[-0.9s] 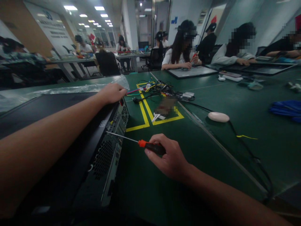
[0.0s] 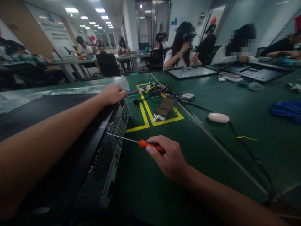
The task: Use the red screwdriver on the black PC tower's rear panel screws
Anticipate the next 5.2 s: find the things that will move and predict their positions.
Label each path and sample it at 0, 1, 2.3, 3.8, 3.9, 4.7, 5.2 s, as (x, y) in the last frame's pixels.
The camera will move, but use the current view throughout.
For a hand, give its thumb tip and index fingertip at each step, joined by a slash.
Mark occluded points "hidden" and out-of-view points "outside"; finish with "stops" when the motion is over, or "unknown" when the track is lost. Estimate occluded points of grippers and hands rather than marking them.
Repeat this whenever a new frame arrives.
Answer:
right hand: (148, 147)/(146, 144) (146, 150)/(147, 147) (145, 152)/(147, 143) (147, 151)/(149, 146) (147, 150)/(149, 146) (147, 148)/(148, 144) (146, 151)/(147, 143)

